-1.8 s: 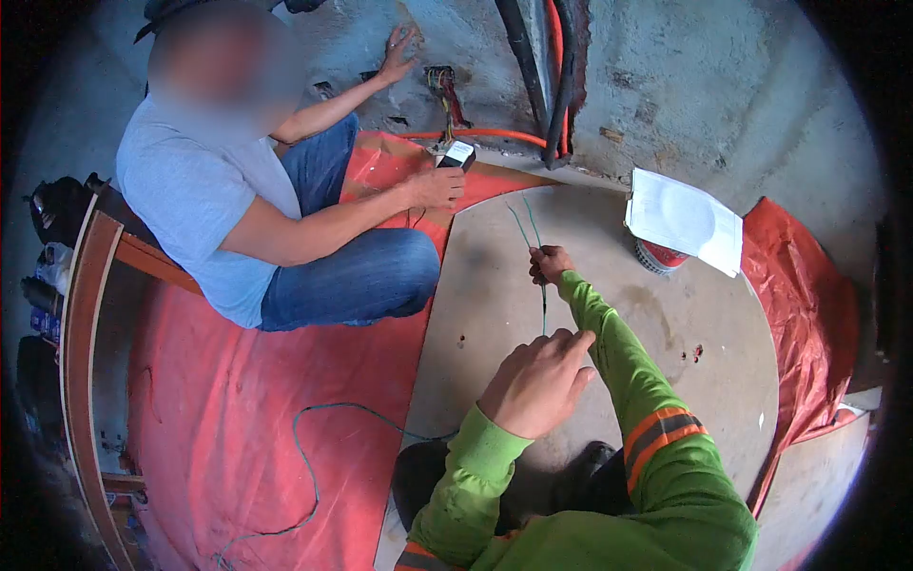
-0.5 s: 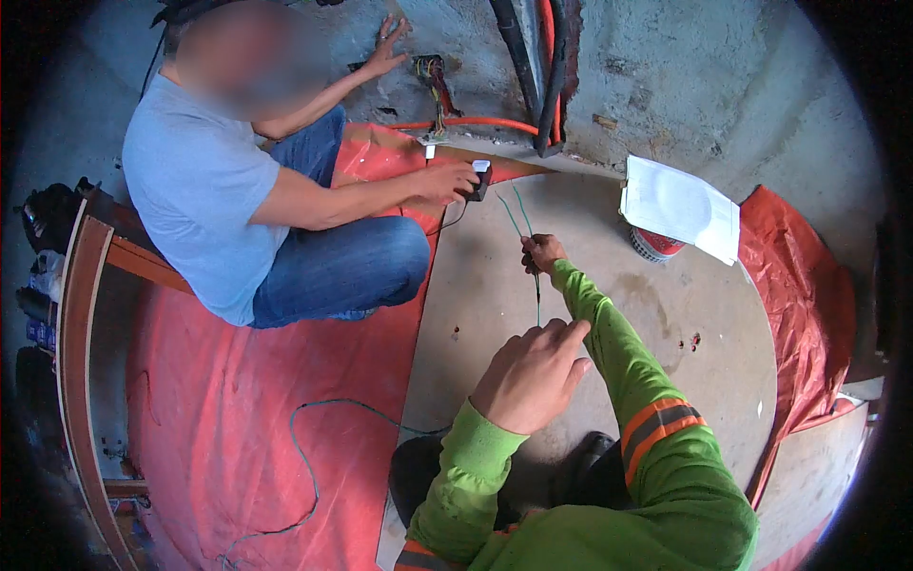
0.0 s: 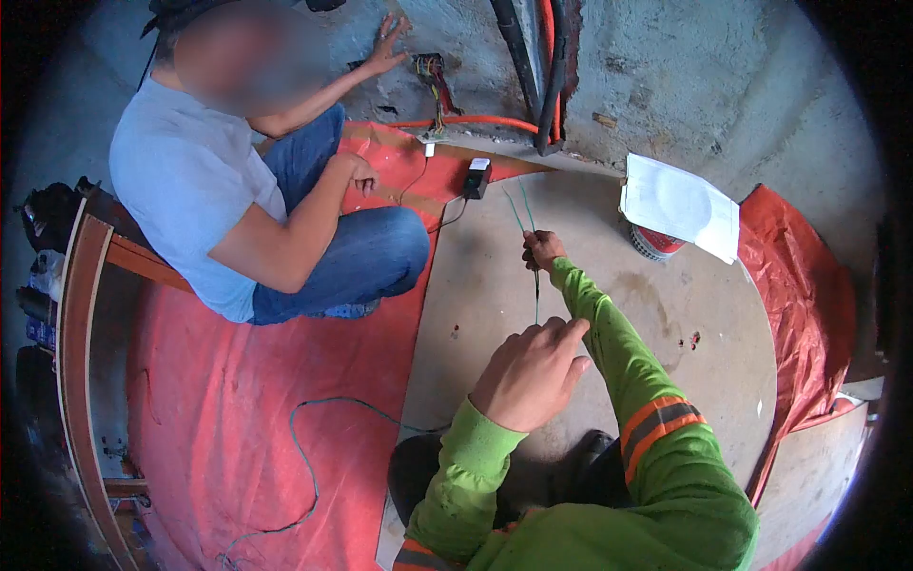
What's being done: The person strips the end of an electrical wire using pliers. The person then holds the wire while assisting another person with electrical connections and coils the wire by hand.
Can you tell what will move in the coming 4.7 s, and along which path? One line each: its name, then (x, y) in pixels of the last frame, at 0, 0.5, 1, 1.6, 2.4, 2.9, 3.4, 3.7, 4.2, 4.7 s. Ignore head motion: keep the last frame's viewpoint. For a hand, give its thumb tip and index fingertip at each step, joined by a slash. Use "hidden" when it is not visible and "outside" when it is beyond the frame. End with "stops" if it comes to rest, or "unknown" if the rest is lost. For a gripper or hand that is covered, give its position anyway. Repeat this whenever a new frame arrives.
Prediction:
green electrical wire: (536, 288) (535, 288) (530, 289) (522, 290) (523, 287) (514, 285) (501, 264) (497, 254) stops
right hand: (524, 232)/(525, 247) (520, 236)/(521, 246) (512, 251)/(509, 246) (510, 248)/(505, 240) (511, 245)/(507, 237) (500, 236)/(496, 234) (488, 209)/(485, 208) (485, 197)/(483, 196) (478, 198)/(477, 200) (478, 201)/(477, 201)

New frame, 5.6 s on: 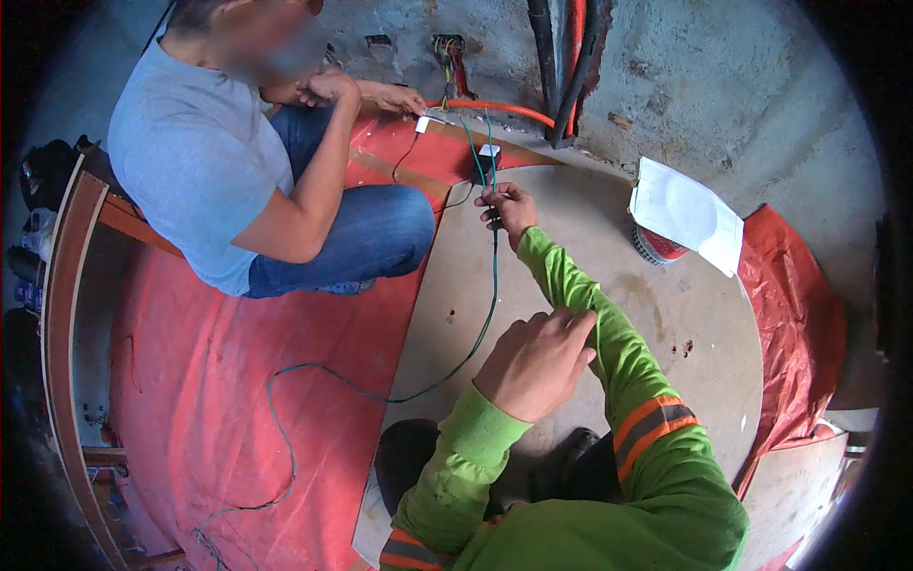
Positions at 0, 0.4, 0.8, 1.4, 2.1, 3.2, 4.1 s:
green electrical wire: (495, 251) (498, 253) (500, 253) (501, 252) (499, 251) (503, 241) (519, 253)
right hand: (488, 195)/(487, 193) (490, 196)/(489, 195) (492, 198)/(490, 197) (493, 200)/(492, 196) (492, 195)/(489, 195) (496, 180)/(492, 183) (512, 198)/(512, 201)

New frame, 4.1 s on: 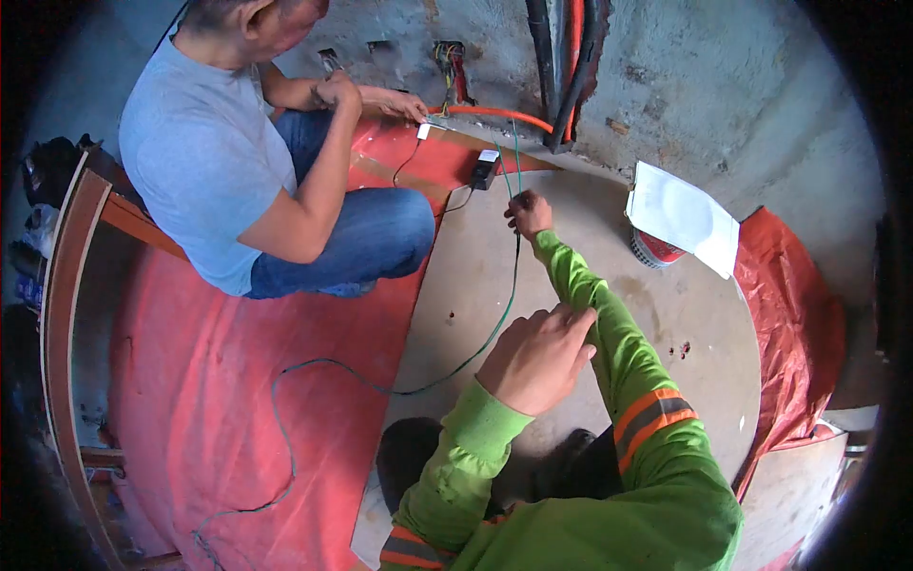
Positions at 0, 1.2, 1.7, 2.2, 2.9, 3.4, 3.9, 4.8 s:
green electrical wire: (518, 254) (531, 273) (530, 272) (528, 272) (530, 271) (528, 268) (515, 252) (513, 257)
right hand: (511, 201)/(511, 204) (519, 231)/(527, 226) (521, 231)/(528, 226) (517, 231)/(526, 225) (520, 229)/(526, 225) (520, 223)/(524, 220) (509, 202)/(510, 203) (505, 207)/(502, 206)

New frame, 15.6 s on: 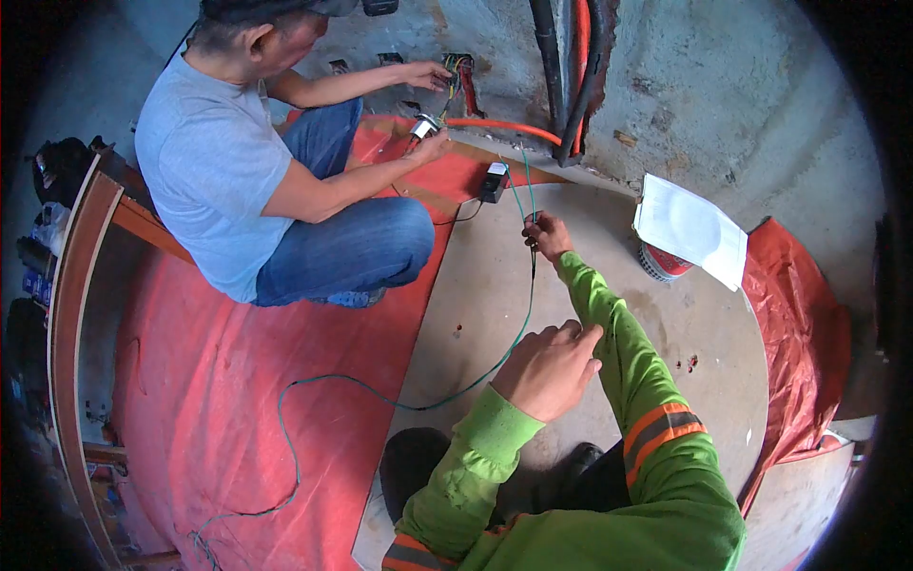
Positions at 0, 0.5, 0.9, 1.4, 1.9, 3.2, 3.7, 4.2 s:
green electrical wire: (534, 270) (534, 271) (534, 271) (534, 272) (535, 273) (515, 344) (514, 351) (515, 356)
left hand: (592, 365)/(591, 333) (592, 365)/(591, 333) (593, 365)/(592, 333) (594, 365)/(591, 334) (594, 365)/(592, 335) (609, 319)/(601, 300) (611, 332)/(600, 307) (578, 367)/(572, 344)
right hand: (526, 224)/(525, 225) (525, 225)/(525, 225) (525, 226)/(524, 225) (526, 229)/(525, 228) (528, 229)/(527, 229) (555, 202)/(551, 198) (568, 205)/(561, 199) (554, 216)/(544, 211)

